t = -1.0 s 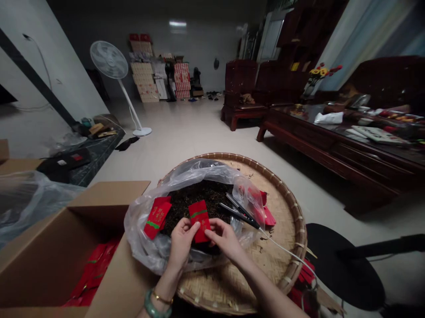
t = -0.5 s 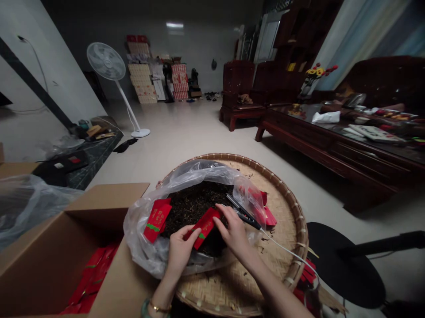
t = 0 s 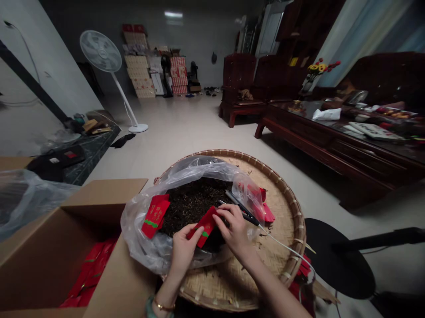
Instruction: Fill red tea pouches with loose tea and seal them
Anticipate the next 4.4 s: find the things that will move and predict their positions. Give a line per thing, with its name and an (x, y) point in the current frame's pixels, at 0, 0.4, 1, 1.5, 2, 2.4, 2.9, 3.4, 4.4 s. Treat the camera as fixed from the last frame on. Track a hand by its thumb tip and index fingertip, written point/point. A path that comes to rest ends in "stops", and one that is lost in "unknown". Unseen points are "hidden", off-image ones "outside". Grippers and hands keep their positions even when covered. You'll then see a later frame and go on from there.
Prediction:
red tea pouch with green stripe: (204, 228) (203, 232) (206, 226) (201, 228) (197, 228) (177, 225) (175, 225) (177, 225) (179, 226)
left hand: (203, 228)/(203, 227) (200, 231)/(202, 229) (198, 234)/(203, 221) (190, 229)/(190, 212) (195, 234)/(198, 217) (181, 227)/(177, 216) (180, 227)/(176, 217) (182, 228)/(175, 213) (183, 229)/(176, 214)
right hand: (217, 215)/(214, 211) (216, 225)/(208, 225) (213, 220)/(204, 225) (214, 221)/(207, 235) (203, 224)/(198, 236) (200, 220)/(186, 204) (195, 223)/(186, 211) (195, 224)/(188, 215) (207, 204)/(207, 202)

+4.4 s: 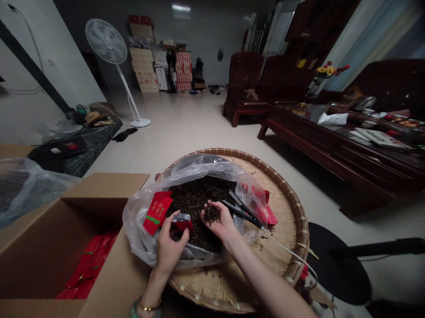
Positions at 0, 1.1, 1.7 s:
red tea pouch with green stripe: (181, 223) (197, 219) (209, 217)
handful of dark loose tea leaves: (211, 214) (220, 208) (221, 198)
left hand: (186, 227)/(179, 212) (192, 223)/(201, 215) (206, 213)/(209, 215)
right hand: (211, 203)/(210, 201) (223, 197)/(220, 195) (229, 185)/(223, 183)

